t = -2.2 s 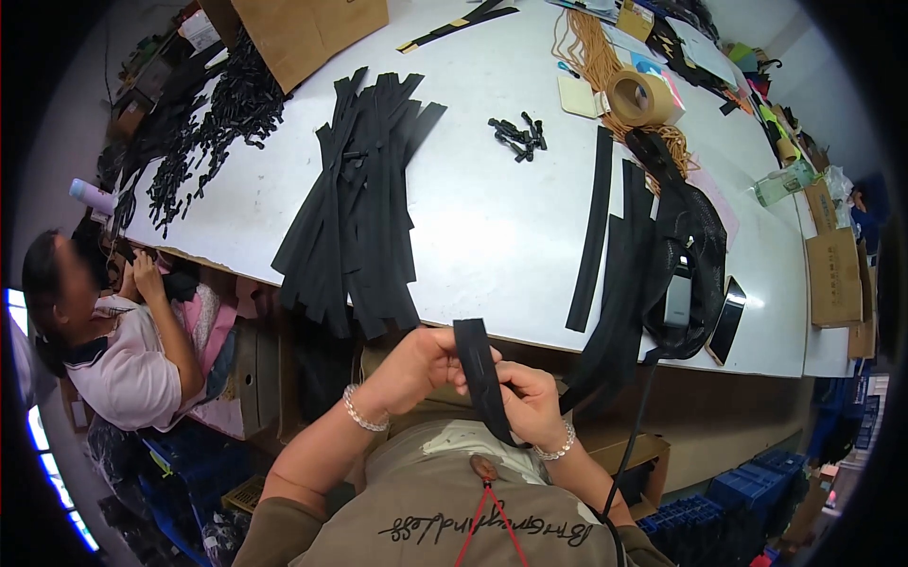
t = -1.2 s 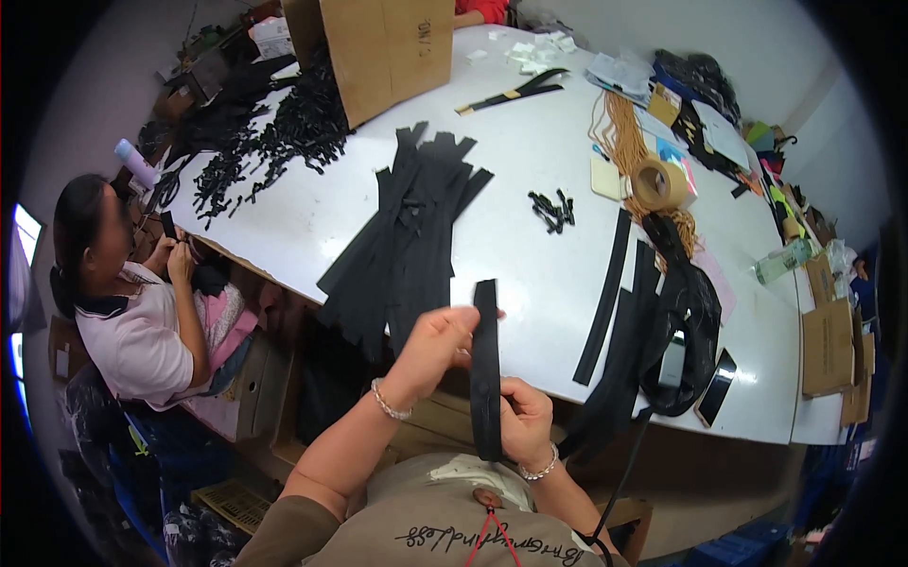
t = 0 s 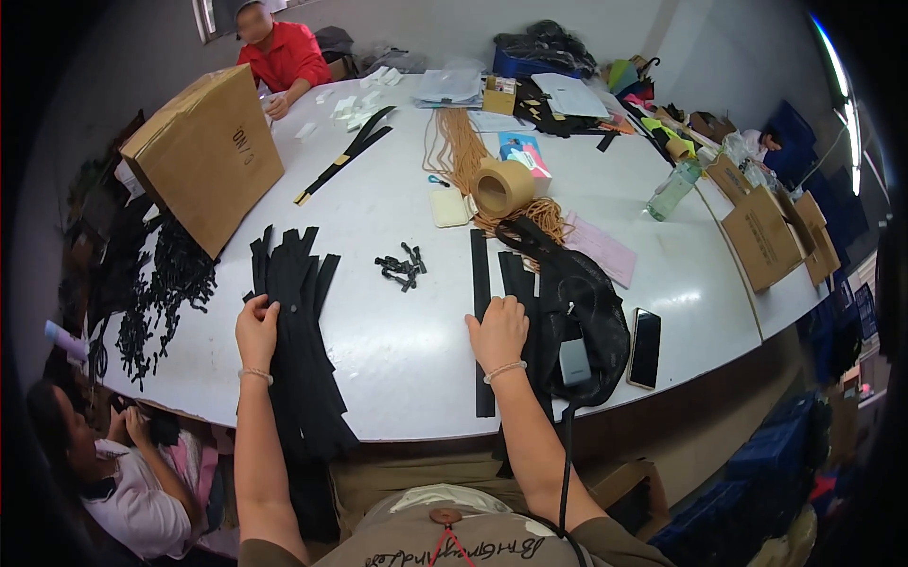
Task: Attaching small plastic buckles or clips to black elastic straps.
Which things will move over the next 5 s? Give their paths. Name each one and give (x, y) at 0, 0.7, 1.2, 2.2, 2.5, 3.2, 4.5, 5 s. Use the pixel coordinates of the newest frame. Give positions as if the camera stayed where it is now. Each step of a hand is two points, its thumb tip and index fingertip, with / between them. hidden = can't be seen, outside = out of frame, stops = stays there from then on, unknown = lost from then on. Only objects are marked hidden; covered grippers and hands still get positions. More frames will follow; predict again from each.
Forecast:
black zipper strap: (482, 319) (415, 326) (369, 390) (416, 390) (355, 433) (414, 443) (409, 443) (430, 427)
left hand: (275, 304)/(267, 300) (409, 329)/(411, 312) (370, 367)/(378, 363) (342, 436)/(349, 432) (292, 392)/(286, 383) (430, 459)/(409, 465) (392, 401)/(410, 416) (438, 425)/(432, 420)
right hand: (478, 319)/(496, 310) (450, 358)/(456, 352) (491, 334)/(490, 316) (527, 342)/(532, 336) (481, 458)/(482, 452) (437, 429)/(437, 426) (449, 413)/(445, 418) (445, 409)/(448, 407)

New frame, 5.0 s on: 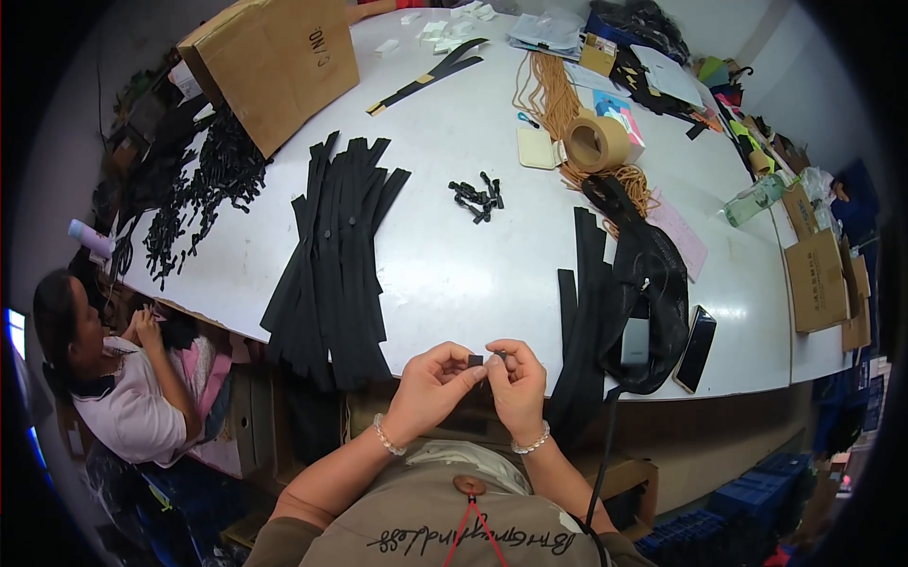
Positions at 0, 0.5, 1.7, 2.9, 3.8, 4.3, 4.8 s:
black zipper strap: (480, 377) (485, 360) (497, 369) (500, 397) (502, 412) stops
small black slider clip: hidden hidden (485, 179) (481, 345) (487, 364) stops
left hand: (482, 375)/(477, 368) (479, 332)/(463, 301) (479, 189)/(486, 178) (470, 348)/(483, 335) (480, 373)/(491, 355) stops
right hand: (492, 359)/(496, 357) (488, 352)/(494, 344) (505, 334)/(507, 332) (500, 379)/(497, 372) (500, 380)/(493, 390) stops

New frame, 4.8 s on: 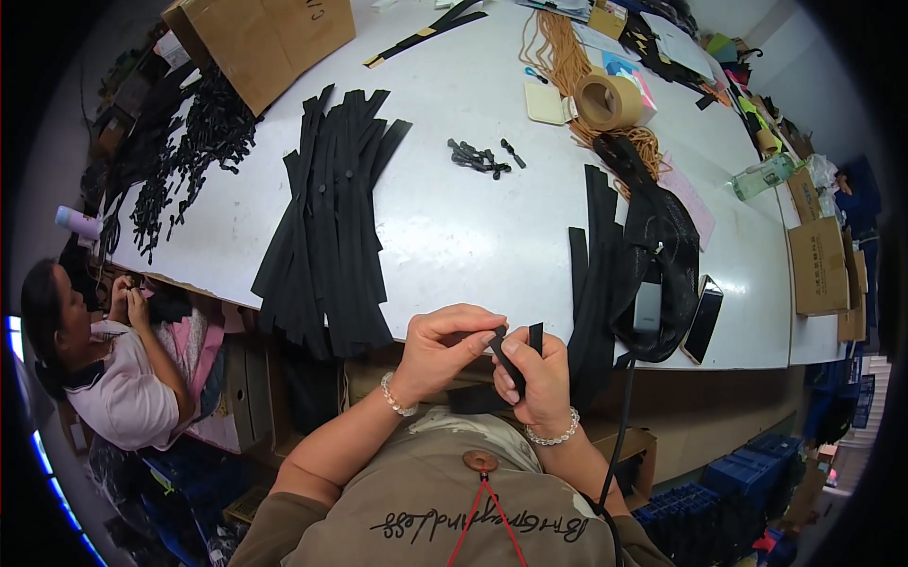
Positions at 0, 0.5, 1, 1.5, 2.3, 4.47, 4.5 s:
black zipper strap: (515, 380) (514, 381) (514, 382) (514, 377) (513, 379) (486, 372) (486, 372)
right hand: (510, 341)/(503, 359) (512, 344)/(507, 362) (512, 345)/(509, 364) (509, 341)/(507, 358) (510, 339)/(509, 360) (495, 354)/(497, 366) (493, 355)/(497, 367)

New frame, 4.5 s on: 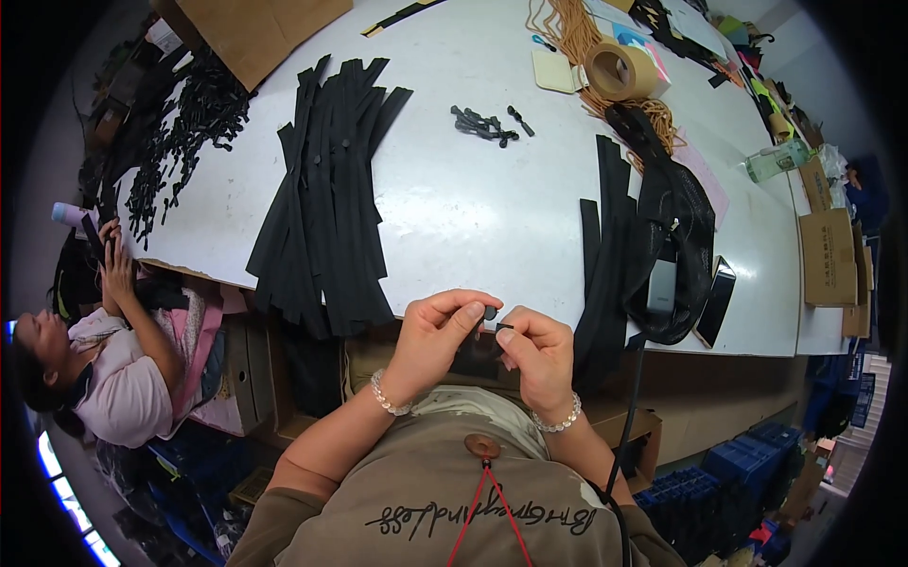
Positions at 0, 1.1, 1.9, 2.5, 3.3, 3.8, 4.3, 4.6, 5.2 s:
black zipper strap: (492, 352) (486, 357) (482, 359) (481, 365) (479, 350) (476, 356) (475, 359) stops
small black slider clip: (490, 313) (488, 329) (483, 335) (483, 347) (473, 337) hidden hidden hidden hidden
left hand: (483, 307)/(497, 308) (486, 321)/(494, 326) (476, 341)/(487, 326) (474, 352)/(487, 339) (475, 357)/(471, 351) (478, 364)/(477, 355) (477, 361)/(475, 353) (474, 360)/(469, 353) (467, 360)/(460, 355)
right hand: (500, 334)/(505, 347) (495, 338)/(496, 347) (497, 347)/(499, 347) (500, 345)/(495, 349) (489, 354)/(486, 327) (487, 356)/(480, 338) stops

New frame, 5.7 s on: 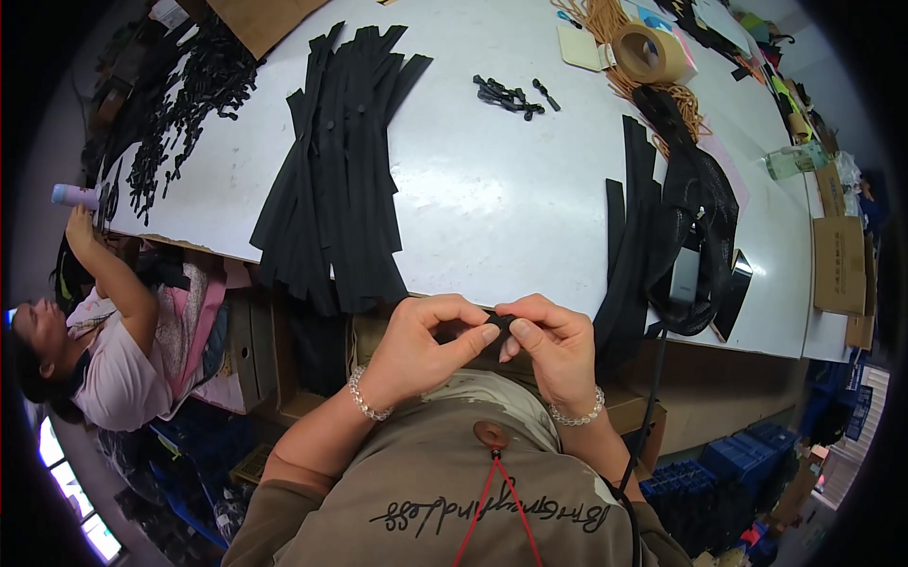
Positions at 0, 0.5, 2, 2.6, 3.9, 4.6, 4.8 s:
black zipper strap: (497, 340) (497, 344) (490, 340) (492, 346) (510, 325) stops
left hand: (494, 341)/(483, 340) (483, 340)/(474, 333) (483, 335)/(472, 335) (483, 338)/(473, 332) (499, 314)/(491, 315) (493, 327)/(481, 323) (491, 328)/(481, 324)
right hand: (516, 325)/(505, 313) (513, 328)/(503, 315) (503, 320)/(494, 316) (509, 329)/(500, 323) (531, 305)/(518, 293) (523, 311)/(517, 299) (521, 312)/(513, 301)

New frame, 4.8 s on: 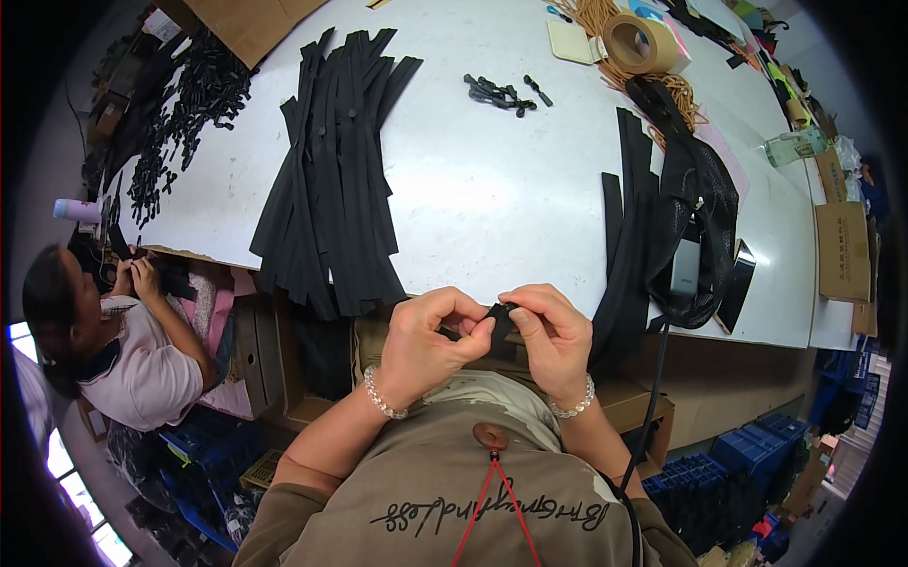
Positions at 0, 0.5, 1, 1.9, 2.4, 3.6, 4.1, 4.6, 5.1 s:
black zipper strap: (502, 326) (500, 329) (498, 333) (495, 335) (495, 342) stops
left hand: (489, 327)/(478, 323) (490, 323)/(484, 318) (490, 318)/(488, 314) (487, 310)/(495, 290) (486, 324)/(489, 316) stops
right hand: (518, 310)/(510, 299) (514, 312)/(505, 303) (513, 314)/(510, 305) (518, 312)/(517, 305) (508, 327)/(507, 321) (501, 322)/(500, 319) (500, 324)/(499, 321) (502, 321)/(500, 322) (506, 328)/(505, 324)

